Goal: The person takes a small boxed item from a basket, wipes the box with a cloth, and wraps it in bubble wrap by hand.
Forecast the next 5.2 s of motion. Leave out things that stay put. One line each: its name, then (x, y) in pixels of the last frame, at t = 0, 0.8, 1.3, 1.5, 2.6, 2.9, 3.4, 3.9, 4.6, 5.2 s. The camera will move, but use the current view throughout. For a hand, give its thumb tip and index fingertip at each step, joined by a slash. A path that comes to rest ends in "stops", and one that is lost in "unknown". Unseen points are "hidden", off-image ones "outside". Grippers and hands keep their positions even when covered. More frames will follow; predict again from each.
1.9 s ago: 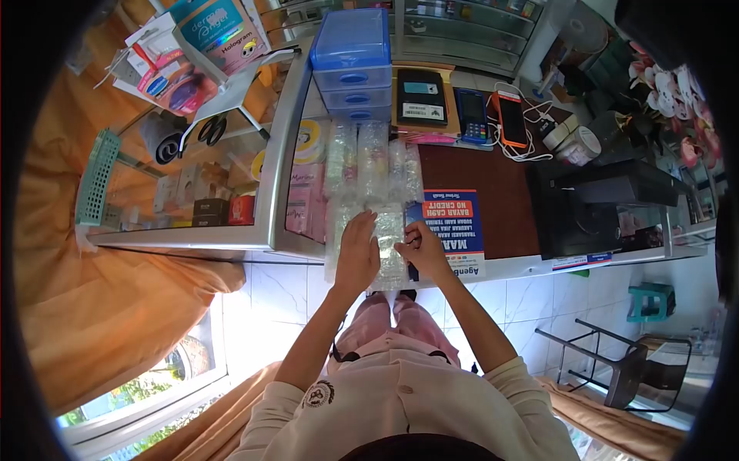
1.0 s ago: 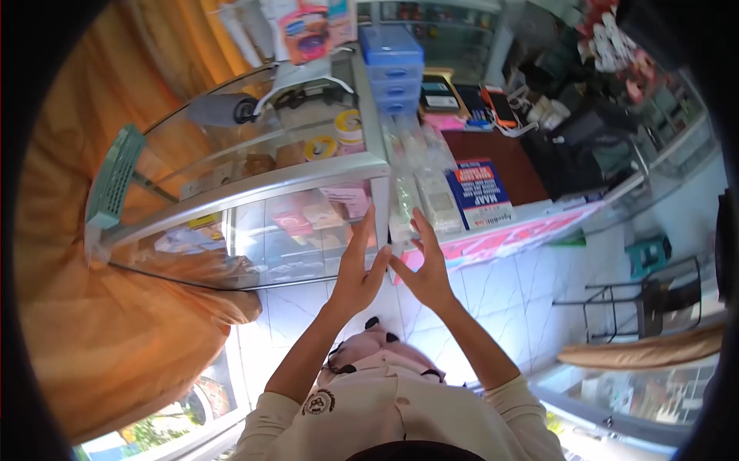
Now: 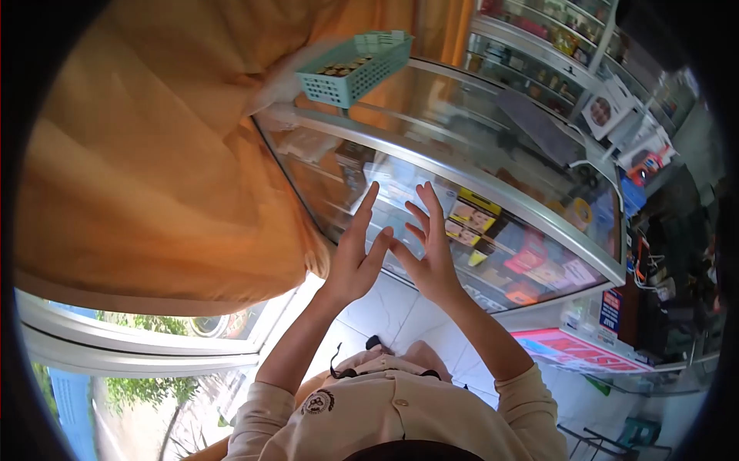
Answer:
clear bubble wrap sheet: hidden hidden hidden (287, 75) (306, 51) (376, 46) (486, 65) (470, 84) (453, 99) (447, 97)
left hand: (386, 229)/(372, 187) (293, 87)/(281, 65) (279, 45)/(285, 42) (268, 47)/(274, 45) (309, 30)/(308, 32) (375, 23)/(367, 5) (469, 33)/(468, 34) (448, 65)/(459, 68) (440, 77)/(439, 62) (427, 79)/(427, 57)
right hand: (390, 244)/(427, 186) (301, 92)/(295, 59) (298, 63)/(292, 58) (293, 66)/(288, 64) (336, 25)/(334, 31) (407, 10)/(398, 23) (476, 58)/(475, 34) (473, 80)/(485, 71) (474, 98)/(479, 89) (453, 105)/(461, 90)

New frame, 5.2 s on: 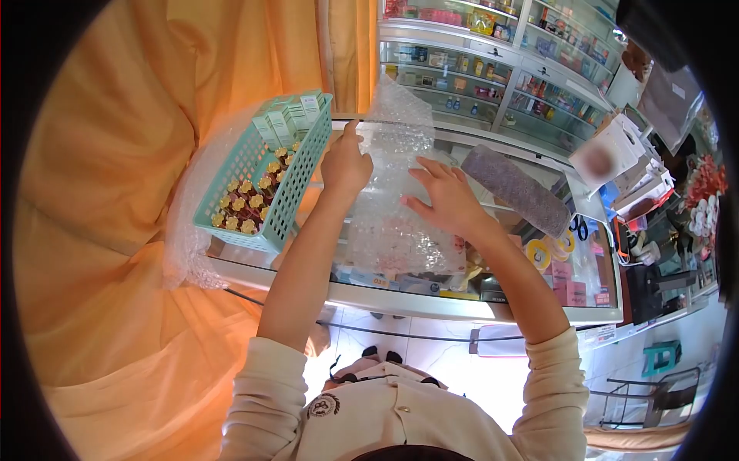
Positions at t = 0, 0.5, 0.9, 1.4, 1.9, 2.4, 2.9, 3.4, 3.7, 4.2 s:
clear bubble wrap sheet: (398, 184) (397, 193) (396, 201) (386, 206) (377, 208) stops
left hand: (364, 157)/(355, 123) (394, 168)/(378, 141) (393, 170)/(377, 146) (387, 183)/(366, 155) (379, 201)/(364, 165) (375, 209)/(361, 176) (370, 207)/(356, 176) unknown
right hand: (410, 197)/(414, 168) (401, 204)/(404, 173) (402, 200)/(404, 177) (401, 198)/(399, 166) (389, 204)/(386, 172) (392, 200)/(389, 172) (395, 204)/(389, 181) (392, 218)/(385, 187) (392, 216)/(386, 189) (392, 217)/(388, 196)

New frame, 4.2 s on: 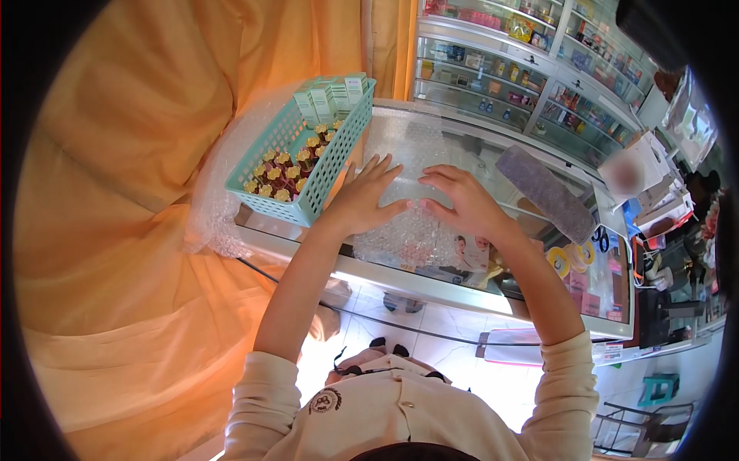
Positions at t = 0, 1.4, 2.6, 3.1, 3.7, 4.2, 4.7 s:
small pale green box: hidden (312, 102) (460, 137) (471, 145) (476, 142) (480, 160) (481, 156)
gray cloth: (546, 195) (546, 195) (546, 195) (551, 198) (519, 179) (524, 171) (523, 171)
right hand: (427, 204)/(424, 184) (324, 105)/(321, 90) (483, 105)/(476, 102) (503, 179)/(500, 156) (483, 181)/(477, 161) (497, 170)/(498, 145) (498, 176)/(503, 137)

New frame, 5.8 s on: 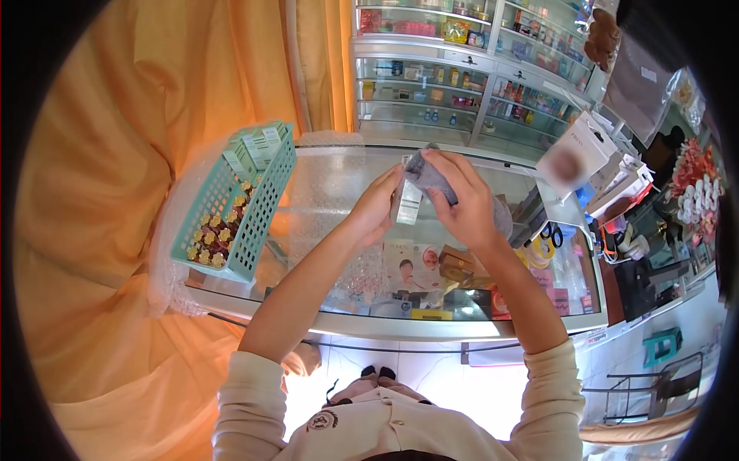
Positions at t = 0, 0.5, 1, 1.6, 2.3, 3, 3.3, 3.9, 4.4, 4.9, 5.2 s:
small pale green box: (410, 194) (404, 186) (399, 180) (398, 173) (404, 175) (405, 180) (400, 168) (409, 181) (411, 175) (409, 178) (403, 185)
gray cloth: (448, 187) (438, 201) (434, 206) (440, 189) (439, 195) (442, 186) (438, 189) (442, 181) (447, 174) (444, 181) (452, 171)
left hand: (398, 161)/(416, 168) (394, 164)/(413, 170) (390, 163)/(411, 168) (390, 156)/(410, 155) (395, 162)/(413, 165) (402, 167)/(411, 163) (387, 155)/(392, 143) (411, 179)/(418, 160) (407, 189)/(410, 163) (410, 193)/(410, 165) (413, 168)/(408, 157)
right hand: (435, 190)/(426, 158) (424, 201)/(414, 167) (416, 209)/(397, 177) (426, 193)/(419, 156) (425, 189)/(419, 156) (429, 187)/(428, 150) (422, 192)/(416, 157) (428, 180)/(426, 148) (439, 168)/(445, 139) (431, 178)/(434, 146) (443, 169)/(454, 136)

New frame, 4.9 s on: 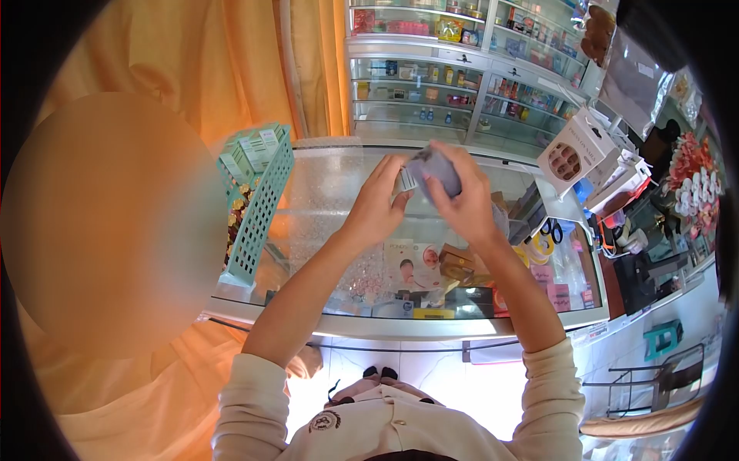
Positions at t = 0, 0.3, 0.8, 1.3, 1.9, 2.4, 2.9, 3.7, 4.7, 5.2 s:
small pale green box: (409, 177) (403, 185) (399, 182) (405, 179) (381, 178) (376, 172) (409, 201) (403, 185) (405, 170) (409, 172)
gray cloth: (445, 180) (452, 170) (438, 192) (431, 209) (438, 184) (426, 198) (443, 179) (441, 177) (434, 202) (451, 174)
left hand: (410, 192)/(410, 165) (412, 167)/(407, 156) (390, 157)/(409, 162) (395, 165)/(412, 170) (363, 154)/(377, 160) (375, 156)/(389, 169) (402, 166)/(415, 176) (389, 154)/(414, 164) (388, 163)/(402, 161) (416, 188)/(411, 161)
right hand: (431, 177)/(434, 145) (443, 168)/(453, 135) (423, 190)/(422, 156) (407, 219)/(392, 187) (424, 187)/(429, 149) (410, 207)/(393, 176) (431, 180)/(431, 145) (430, 182)/(437, 148) (416, 211)/(404, 181) (447, 163)/(459, 137)

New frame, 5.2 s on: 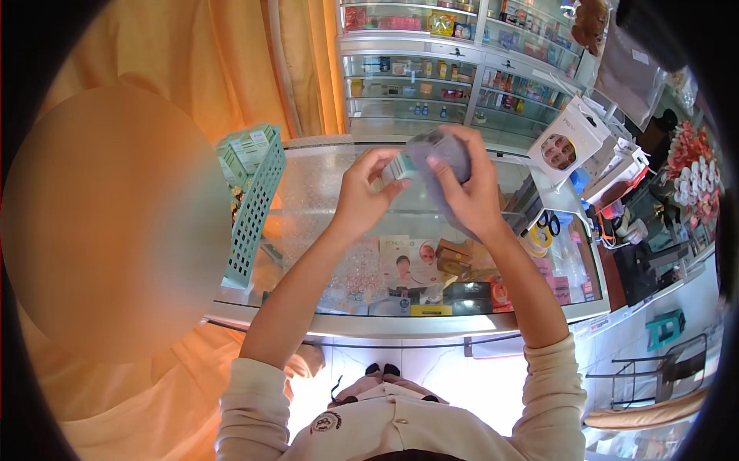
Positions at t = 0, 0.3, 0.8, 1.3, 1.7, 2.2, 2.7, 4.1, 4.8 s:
small pale green box: (400, 167) (402, 168) (401, 183) (398, 189) (398, 190) (393, 191) (396, 180) (391, 179) (393, 166)
gray cloth: (441, 168) (445, 169) (436, 167) (422, 176) (424, 176) (424, 185) (430, 173) (433, 186) (428, 178)
left hand: (407, 183)/(401, 156) (405, 183)/(403, 157) (397, 159)/(399, 155) (391, 162)/(402, 151) (389, 164)/(401, 155) (385, 162)/(399, 151) (391, 159)/(407, 158) (388, 161)/(397, 156) (406, 182)/(399, 151)
right hand: (436, 157)/(448, 129) (435, 162)/(444, 136) (427, 163)/(441, 132) (412, 184)/(412, 151) (410, 189)/(407, 153) (410, 196)/(387, 165) (424, 177)/(410, 143) (419, 197)/(397, 167) (430, 178)/(417, 147)

